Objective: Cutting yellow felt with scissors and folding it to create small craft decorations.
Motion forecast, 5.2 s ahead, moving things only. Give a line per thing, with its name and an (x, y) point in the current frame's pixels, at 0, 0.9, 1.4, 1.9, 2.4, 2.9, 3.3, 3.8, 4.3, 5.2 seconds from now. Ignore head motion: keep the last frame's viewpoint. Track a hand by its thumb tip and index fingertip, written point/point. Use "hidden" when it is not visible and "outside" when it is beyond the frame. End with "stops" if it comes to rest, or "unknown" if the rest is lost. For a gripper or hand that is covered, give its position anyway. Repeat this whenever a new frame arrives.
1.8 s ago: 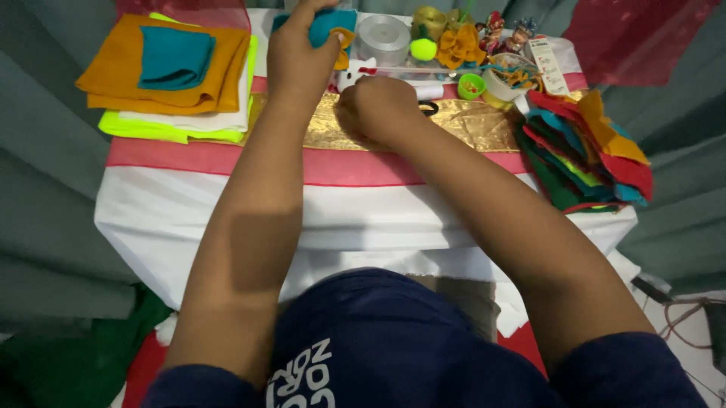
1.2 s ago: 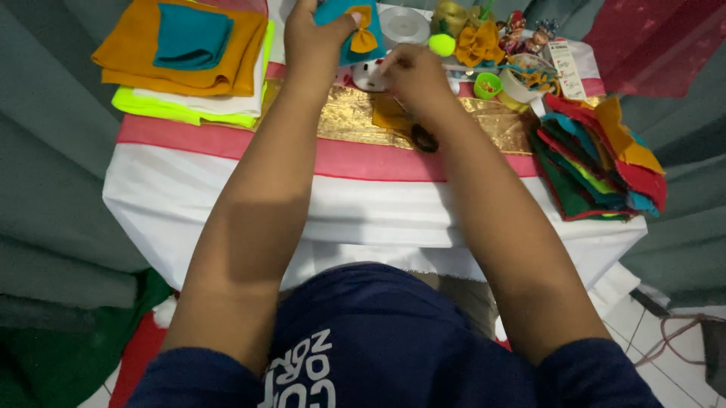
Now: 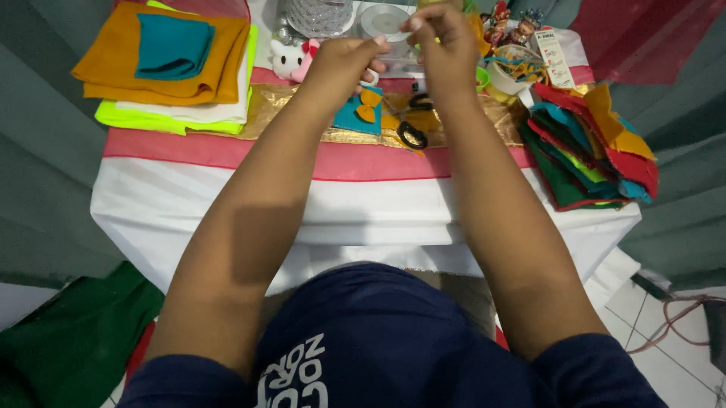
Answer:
sewing needle with white thread: (395, 37) (374, 58) (371, 53) (370, 46) (383, 41) (415, 58) (412, 55) (398, 47) (382, 63) (386, 54)
left hand: (382, 41)/(389, 54) (320, 4)/(332, 4) outside outside (344, 31)/(354, 26) (402, 75)/(408, 47) (377, 62)/(390, 45) (396, 44)/(402, 61) (387, 46)/(386, 51) (377, 48)/(382, 46)
right hand: (416, 23)/(413, 24) (396, 68)/(387, 73) (405, 67)/(394, 70) (407, 60)/(401, 63) (415, 43)/(410, 46) (432, 44)/(428, 41) (458, 22)/(462, 23) (406, 56)/(403, 55) (389, 55)/(384, 56) (404, 44)/(390, 55)

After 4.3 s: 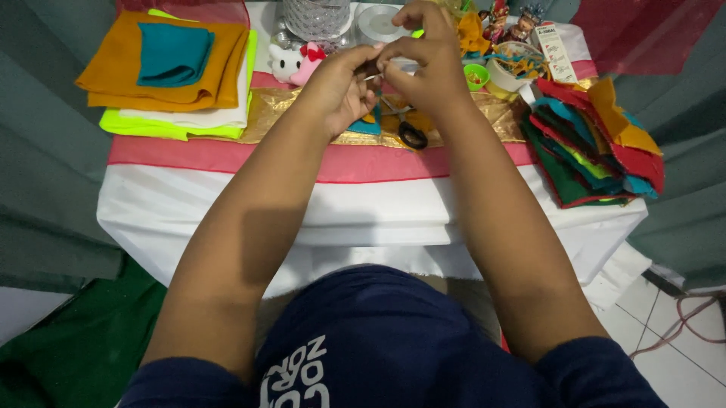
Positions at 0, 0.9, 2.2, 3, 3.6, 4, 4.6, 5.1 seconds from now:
sewing needle with white thread: (378, 63) (382, 54) (387, 59) (370, 46) (402, 31) (395, 42) (393, 47) (390, 50)
left hand: (381, 47)/(381, 52) (372, 49)/(377, 46) (370, 52)/(378, 61) (323, 18)/(324, 15) (354, 51)/(363, 41) (377, 50)/(386, 38) (385, 52)/(390, 55) (379, 57)/(388, 62)
right hand: (384, 56)/(379, 56) (399, 44)/(386, 55) (408, 49)/(397, 57) (392, 53)/(380, 66) (443, 15)/(441, 20) (418, 27)/(412, 32) (410, 29)/(400, 35) (405, 32)/(399, 37)

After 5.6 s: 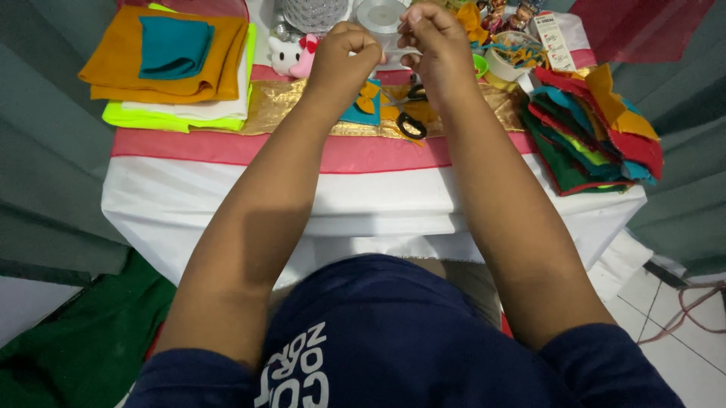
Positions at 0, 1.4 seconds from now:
sewing needle with white thread: (392, 44) (425, 58)
left hand: (380, 52)/(384, 62) (368, 69)/(360, 89)
right hand: (412, 13)/(408, 19) outside

